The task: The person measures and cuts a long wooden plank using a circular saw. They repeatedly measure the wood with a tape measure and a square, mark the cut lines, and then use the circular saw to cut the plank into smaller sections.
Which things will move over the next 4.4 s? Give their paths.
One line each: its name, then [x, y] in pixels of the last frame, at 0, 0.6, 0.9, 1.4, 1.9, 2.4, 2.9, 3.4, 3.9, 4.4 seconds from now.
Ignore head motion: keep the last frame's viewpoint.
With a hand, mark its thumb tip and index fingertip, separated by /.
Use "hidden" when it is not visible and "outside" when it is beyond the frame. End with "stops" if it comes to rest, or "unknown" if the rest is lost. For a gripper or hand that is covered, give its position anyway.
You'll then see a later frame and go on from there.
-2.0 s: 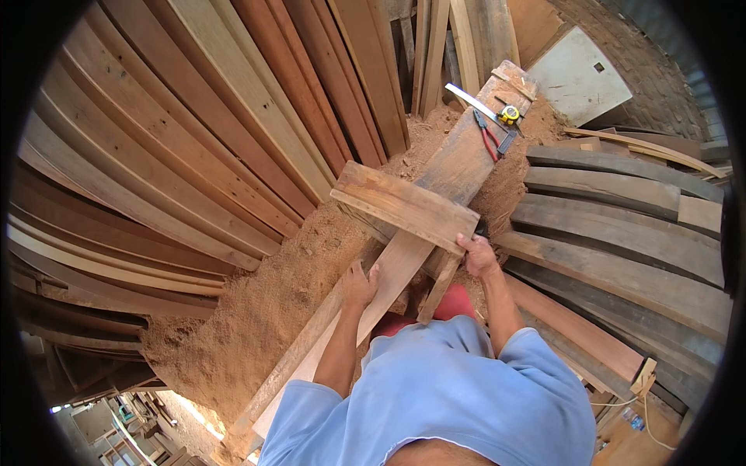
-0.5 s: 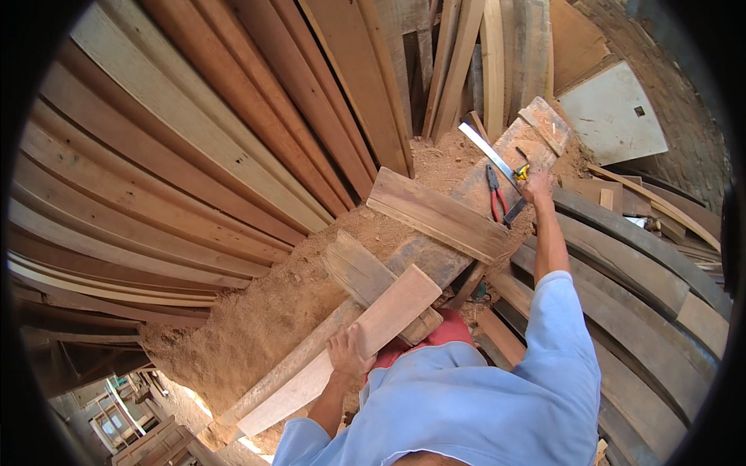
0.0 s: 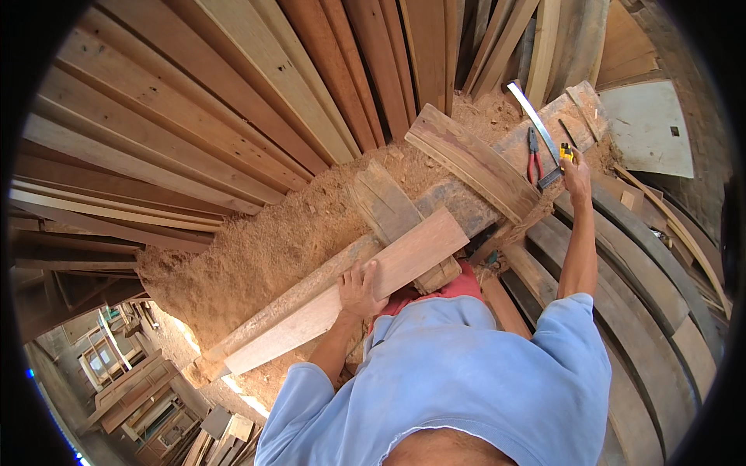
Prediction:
long pale wooden plank: [350, 294] [324, 273] [324, 273] [324, 273] [324, 273] [324, 273] [346, 281] [350, 277] [349, 280] [337, 291]
yellow tape measure: [567, 154] [381, 294] [335, 336] [344, 336] [320, 333] [308, 318] [458, 240] [478, 221] [476, 221] [458, 258]
left hand: [384, 297]/[374, 261] [367, 273]/[354, 258] [347, 303]/[354, 300] [274, 348]/[275, 340] [284, 345]/[292, 340] [316, 312]/[331, 305] [316, 312]/[324, 306] [311, 314]/[317, 308] [309, 315]/[314, 310] [281, 347]/[287, 335]
right hand: [563, 158]/[569, 146] [400, 247]/[389, 247] [349, 322]/[351, 300] [373, 304]/[362, 287] [336, 313]/[335, 300] [319, 310]/[318, 295] [469, 233]/[459, 216] [486, 222]/[471, 205] [484, 224]/[468, 208] [464, 270]/[453, 257]

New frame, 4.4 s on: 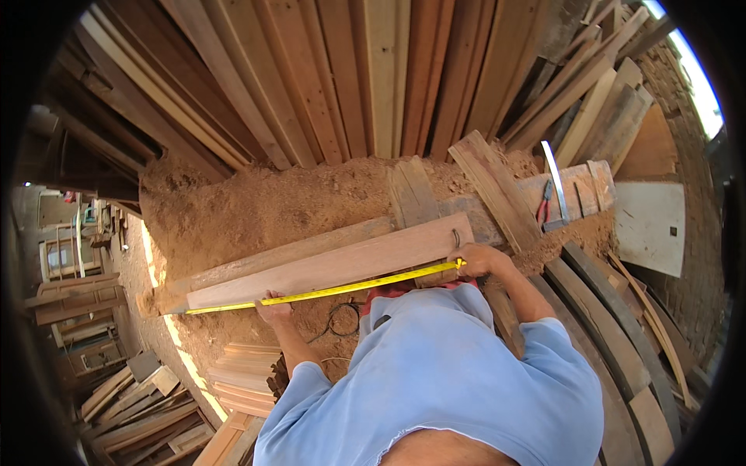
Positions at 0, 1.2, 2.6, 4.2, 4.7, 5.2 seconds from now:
long pale wooden plank: [329, 268] [344, 268] [338, 256] [331, 260] [353, 254] [357, 256]
wooden saw guide jig: [495, 192] [495, 192] [452, 213] [429, 206] [429, 203] [437, 201]
yellow tape measure: [459, 263] [532, 199] stops
left hand: [253, 301]/[264, 292] [404, 272]/[401, 226] [343, 237]/[323, 216] [337, 260]/[325, 245] [396, 282]/[419, 257] [404, 281]/[427, 261]
right hand: [461, 276]/[453, 264] [530, 201]/[545, 191] [460, 273]/[457, 267] [444, 265]/[446, 263] [425, 259]/[426, 255] [433, 259]/[435, 254]

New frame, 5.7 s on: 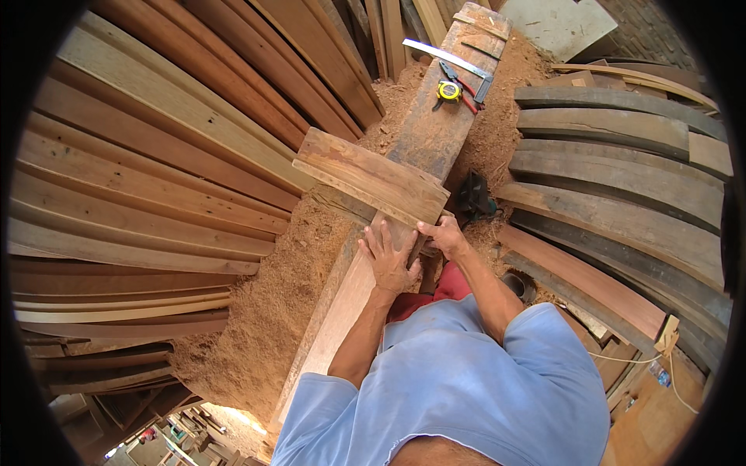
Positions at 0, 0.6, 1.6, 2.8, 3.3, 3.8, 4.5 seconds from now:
green circular saw: [473, 198] [473, 198] [473, 198] [497, 207] [510, 214] [534, 213] [492, 211]
left hand: [417, 262]/[416, 230] [416, 262]/[417, 230] [405, 271]/[405, 245] [405, 276]/[408, 248] [413, 265]/[409, 239] [411, 264]/[412, 236] [415, 262]/[415, 232]
right hand: [418, 224]/[418, 217] [417, 222]/[419, 215] [465, 251]/[469, 245] [490, 212]/[493, 204] [511, 227]/[513, 222] [535, 236]/[538, 228] [504, 240]/[502, 226]

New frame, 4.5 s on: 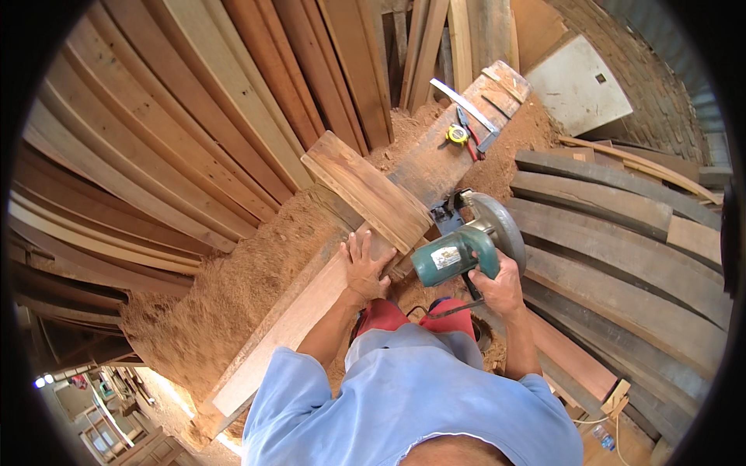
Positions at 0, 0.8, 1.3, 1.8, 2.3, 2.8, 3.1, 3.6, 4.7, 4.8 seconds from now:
green circular saw: [469, 245] [447, 236] [441, 235] [443, 239] [447, 243] [463, 254] [462, 255] [449, 249] [430, 250] [430, 251]
left hand: [386, 280]/[393, 252] [402, 331]/[387, 322] [433, 369]/[429, 368] [391, 287]/[373, 263] [385, 277]/[367, 242] [383, 280]/[366, 244] stops
right hand: [473, 271]/[474, 259] [448, 257]/[448, 244] [444, 253]/[443, 239] [447, 259]/[446, 246] [457, 266]/[455, 253] [469, 277]/[470, 265] [470, 279]/[469, 267] [459, 271]/[460, 261] [446, 277]/[448, 270] [445, 277]/[446, 269]

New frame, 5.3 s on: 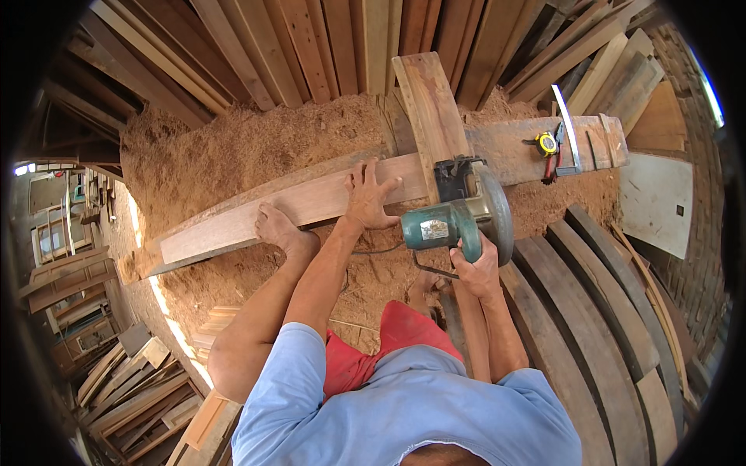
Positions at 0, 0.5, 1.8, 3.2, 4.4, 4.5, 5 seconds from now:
green circular saw: [459, 217] [458, 214] [456, 203] [453, 186] [449, 171] [449, 169] [447, 164]
right hand: [456, 250]/[461, 246] [455, 247]/[460, 243] [454, 236]/[459, 232] [450, 219]/[456, 214] [446, 201]/[451, 198] [446, 199]/[451, 196] [444, 192]/[447, 188]

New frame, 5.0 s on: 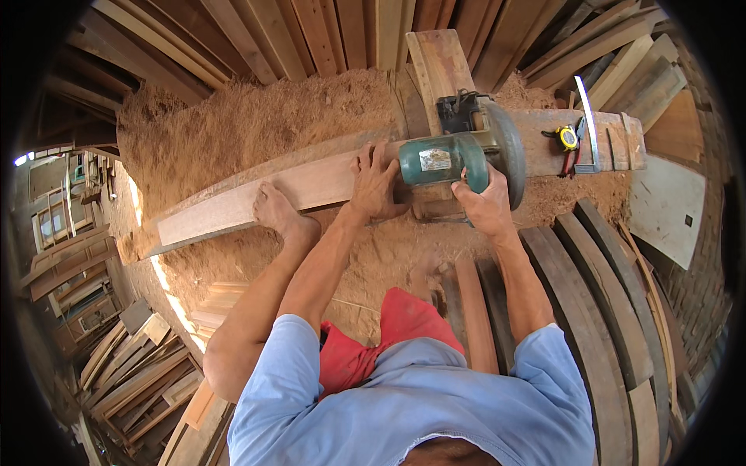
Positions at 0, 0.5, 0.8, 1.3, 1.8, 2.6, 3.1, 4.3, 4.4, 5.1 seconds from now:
green circular saw: [464, 153] [472, 138] [474, 126] [519, 175] [541, 253] [513, 218] [476, 231] [471, 221] [471, 221] hidden
small wood offcut: hidden hidden hidden hidden [495, 141] [495, 141] [495, 141] [567, 178] [568, 182] hidden
left hand: [403, 204]/[399, 163] [400, 206]/[400, 154] [396, 205]/[395, 159] [392, 204]/[392, 162] [385, 200]/[390, 154] [381, 205]/[399, 150] [387, 210]/[398, 152] [404, 210]/[414, 156] [405, 210]/[416, 156] [416, 215]/[422, 159]
right hand: [459, 183]/[462, 178] [453, 168]/[455, 157] [442, 149]/[447, 136] [490, 194]/[497, 176] [523, 256]/[527, 249] [494, 226]/[495, 222] [457, 232]/[459, 230] [564, 184]/[561, 180] [568, 189]/[566, 183] [500, 185]/[526, 186]

